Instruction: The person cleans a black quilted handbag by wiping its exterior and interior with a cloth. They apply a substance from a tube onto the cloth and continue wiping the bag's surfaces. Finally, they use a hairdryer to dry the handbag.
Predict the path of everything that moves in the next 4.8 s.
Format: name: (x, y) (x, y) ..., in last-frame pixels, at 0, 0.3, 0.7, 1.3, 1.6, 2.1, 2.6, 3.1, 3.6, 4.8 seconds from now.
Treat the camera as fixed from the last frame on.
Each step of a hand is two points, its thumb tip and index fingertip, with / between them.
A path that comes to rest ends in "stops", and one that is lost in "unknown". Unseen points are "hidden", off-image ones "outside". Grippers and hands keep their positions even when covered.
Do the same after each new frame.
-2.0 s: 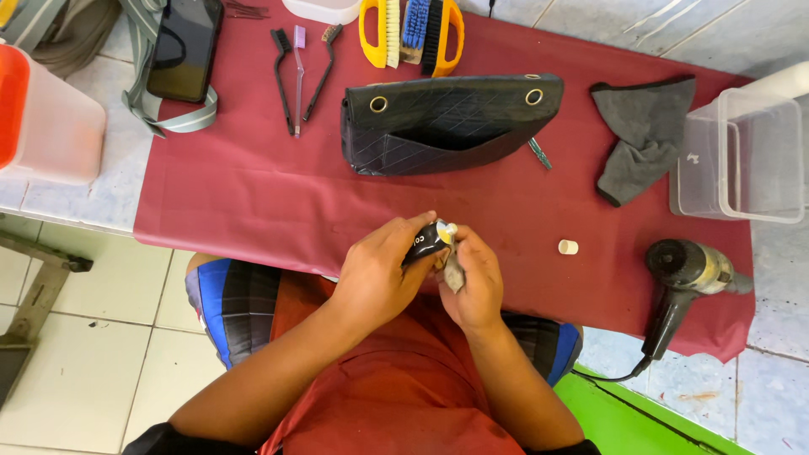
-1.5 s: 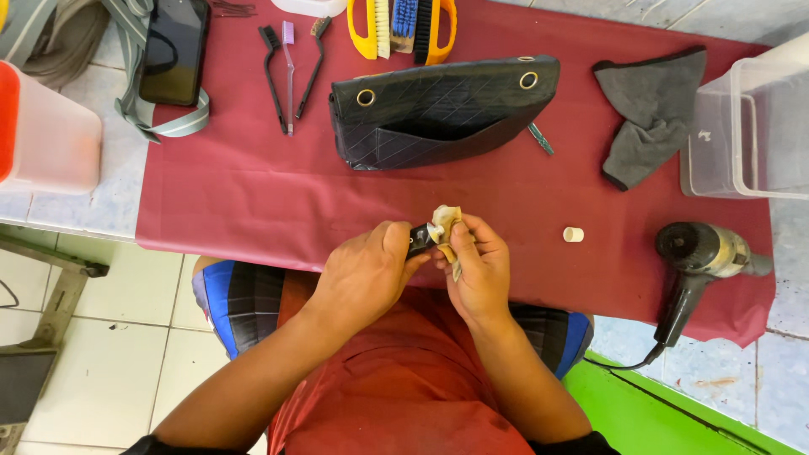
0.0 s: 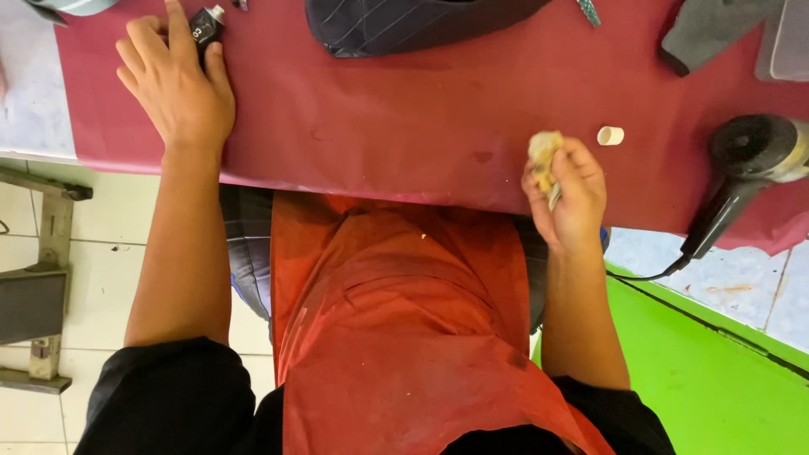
black quilted handbag: (417, 23) (417, 23) (417, 23) (417, 23) (417, 23) (417, 23) outside (461, 28) (464, 33) (488, 51)
green and black tube: (197, 35) (180, 64) stops
small stained yellowish cloth: (545, 159) (456, 240) (422, 230) (420, 260) (438, 263) (515, 239) (540, 178) (472, 104) (468, 109) hidden
left hand: (219, 51)/(171, 1) (313, 174)/(298, 185) (420, 257)/(415, 241) (416, 273)/(406, 261) (418, 272)/(408, 257) (414, 238)/(420, 242) (423, 75)/(428, 44) (423, 129)/(433, 104) (404, 84)/(406, 68) (421, 110)/(424, 89)
right hand: (552, 162)/(544, 155) (457, 235)/(446, 235) (422, 228)/(414, 230) (417, 259)/(412, 264) (435, 254)/(425, 258) (517, 224)/(500, 224) (558, 166)/(542, 165) (477, 106)/(476, 83) (476, 121)/(477, 114) (457, 116)/(463, 124)

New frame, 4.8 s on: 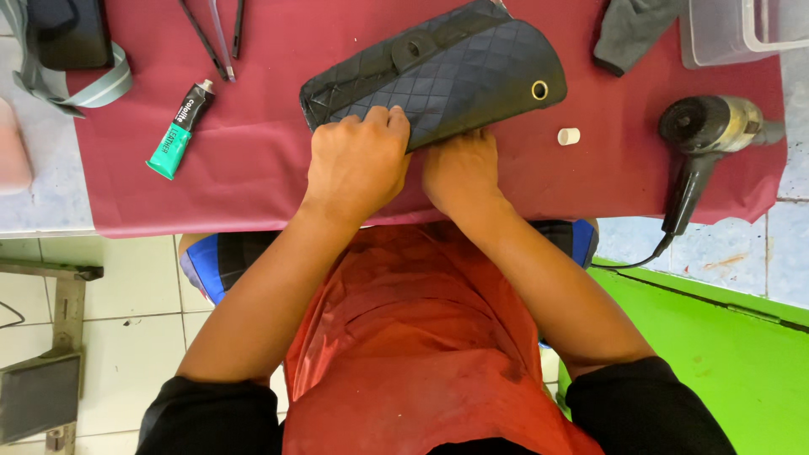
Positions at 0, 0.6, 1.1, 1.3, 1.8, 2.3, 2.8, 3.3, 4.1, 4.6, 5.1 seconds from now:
black quilted handbag: (436, 78) (438, 79) (437, 79) (439, 76) (442, 67) (440, 63) (451, 77) (451, 73) (457, 84) (443, 99) (421, 88)
small stained yellowish cloth: hidden hidden hidden hidden hidden hidden hidden hidden hidden (410, 148) (424, 67)
left hand: (391, 137)/(391, 120) (412, 136)/(379, 129) (408, 134)/(379, 125) (407, 132)/(378, 126) (402, 116)/(369, 114) (391, 111)/(373, 104) (392, 104)/(373, 97) (389, 100)/(371, 96) (396, 94)/(375, 91) (387, 108)/(374, 103) (370, 98)/(370, 98)
right hand: (426, 139)/(433, 146) (400, 170)/(439, 145) (391, 210)/(413, 140) (372, 217)/(393, 146) (361, 203)/(382, 132) (357, 196)/(386, 141) (365, 197)/(382, 143) (391, 202)/(425, 145) (448, 194)/(468, 147) (425, 149)/(411, 137) (417, 82)/(416, 79)

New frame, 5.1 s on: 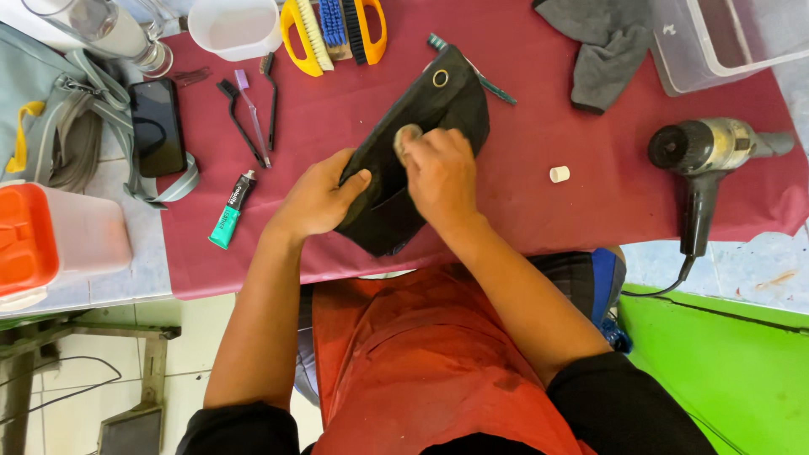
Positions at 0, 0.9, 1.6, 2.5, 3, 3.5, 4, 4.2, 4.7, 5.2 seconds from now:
black quilted handbag: (411, 154) (418, 140) (429, 165) (439, 168) (434, 152) (437, 140) (438, 136) (438, 133) (436, 137) (438, 139)
small stained yellowish cloth: (407, 140) (400, 164) (445, 196) (435, 179) (427, 173) (441, 160) (427, 146) hidden hidden hidden
left hand: (366, 170)/(368, 169) (378, 187)/(379, 171) (473, 266)/(475, 267) (410, 175)/(393, 144) (412, 164)/(420, 111) (425, 141)/(421, 104) (423, 136)/(418, 102) (421, 132)/(416, 101) (418, 136)/(415, 102) (421, 140)/(416, 103)
right hand: (403, 152)/(402, 150) (406, 169)/(401, 163) (451, 211)/(442, 198) (381, 233)/(407, 184) (387, 237)/(418, 169) (397, 216)/(429, 158) (381, 187)/(414, 145) (366, 175)/(392, 146) (366, 191)/(402, 144) (371, 204)/(403, 154)

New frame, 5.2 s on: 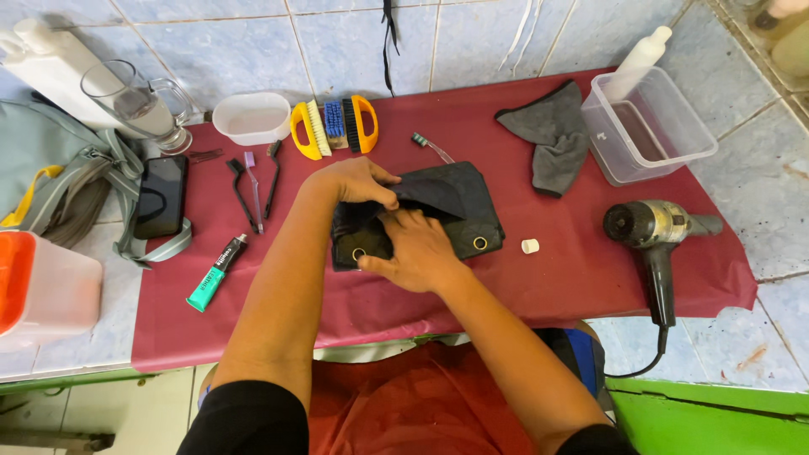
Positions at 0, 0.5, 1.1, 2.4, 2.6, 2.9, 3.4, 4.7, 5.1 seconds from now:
black quilted handbag: (417, 211) (416, 211) (414, 217) (413, 231) stops
small stained yellowish cloth: hidden hidden hidden (466, 260) (469, 218) (428, 210) (431, 203) (354, 236) (388, 215)
left hand: (401, 205)/(398, 179) (400, 208)/(398, 180) (402, 214)/(400, 183) (398, 243)/(399, 194) (396, 246)/(388, 186) (394, 248)/(373, 181) (369, 252)/(326, 193) (332, 237)/(325, 205) (333, 237)/(324, 205)
right hand: (352, 254)/(385, 218) (364, 253)/(387, 217) (369, 276)/(430, 228) (411, 318)/(452, 257) (416, 264)/(458, 218) (384, 269)/(416, 210) (380, 259)/(413, 204) (327, 312)/(344, 239) (341, 284)/(369, 221)

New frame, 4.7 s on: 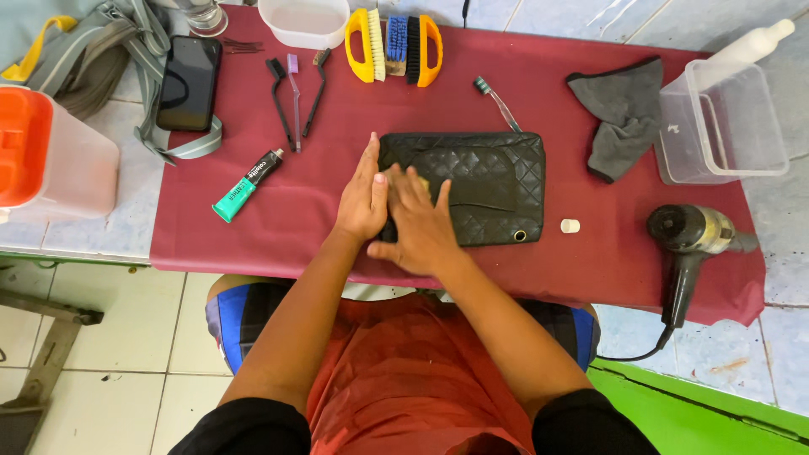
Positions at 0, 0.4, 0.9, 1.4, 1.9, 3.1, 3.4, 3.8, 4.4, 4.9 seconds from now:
black quilted handbag: (460, 188) (463, 189) (463, 191) (455, 186) (463, 180) (466, 179) (461, 180) (461, 180) (461, 180) (469, 175)
small stained yellowish cloth: (394, 177) (434, 163) (471, 156) (516, 156) (501, 240) (639, 178) stops
worn black and grey hairdryer: (691, 230) (691, 230) (691, 230) (691, 230) (691, 230) (738, 287) (646, 291) (579, 277) (562, 267) (541, 299)
left hand: (382, 176)/(378, 139) (382, 176)/(377, 139) (383, 176)/(377, 140) (394, 177)/(376, 137) (391, 181)/(377, 138) (426, 218)/(421, 191) (399, 253)/(391, 212) (390, 251)/(381, 221) (385, 229)/(378, 206) (457, 203)/(457, 183)
right hand: (367, 253)/(392, 180) (385, 227)/(421, 166) (432, 204)/(469, 155) (487, 184)/(527, 147) (525, 243)/(518, 227) (665, 305)/(678, 313) (589, 327)/(594, 336) (538, 323)/(542, 325) (525, 313)/(525, 313) (512, 323)/(511, 313)

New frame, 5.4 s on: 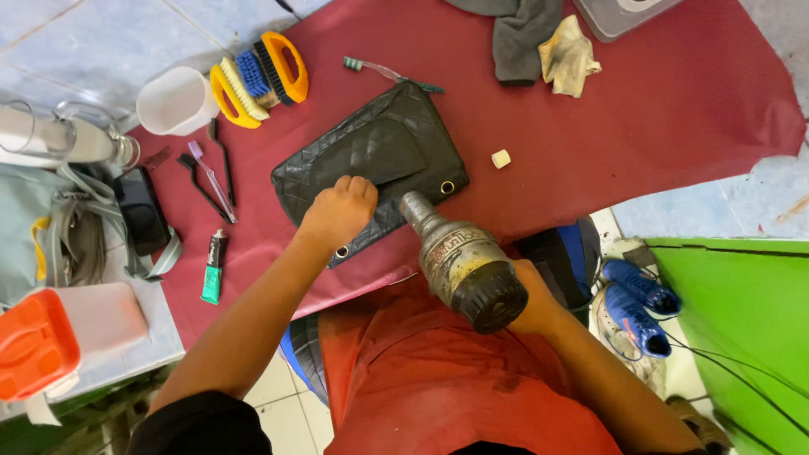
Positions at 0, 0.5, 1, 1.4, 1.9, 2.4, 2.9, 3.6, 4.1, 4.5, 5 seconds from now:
black quilted handbag: (369, 169) (373, 170) (372, 170) (363, 174) (363, 187) (348, 196) (280, 142) (341, 212) (358, 200) (338, 197) (335, 189)
worn black and grey hairdryer: (465, 265) (453, 288) (459, 279) (521, 259) (526, 208) (544, 195) (580, 193) (543, 213) (507, 194) (490, 171) (445, 178)
left hand: (365, 199)/(364, 193) (355, 191)/(353, 183) (355, 191)/(351, 186) (357, 213)/(353, 203) (304, 209)/(286, 202) (289, 198)/(275, 185) (260, 200)/(220, 165) (346, 286)/(339, 253) (330, 214)/(323, 209) (326, 217)/(276, 180) (332, 220)/(261, 181)
right hand: (467, 300)/(468, 279) (466, 312)/(466, 292) (467, 307)/(473, 284) (489, 290)/(495, 288) (489, 269)/(492, 281) (501, 274)/(503, 254) (516, 279)/(522, 253) (510, 296)/(511, 273) (477, 275)/(477, 261) (457, 249)/(455, 235) (429, 251)/(426, 253)

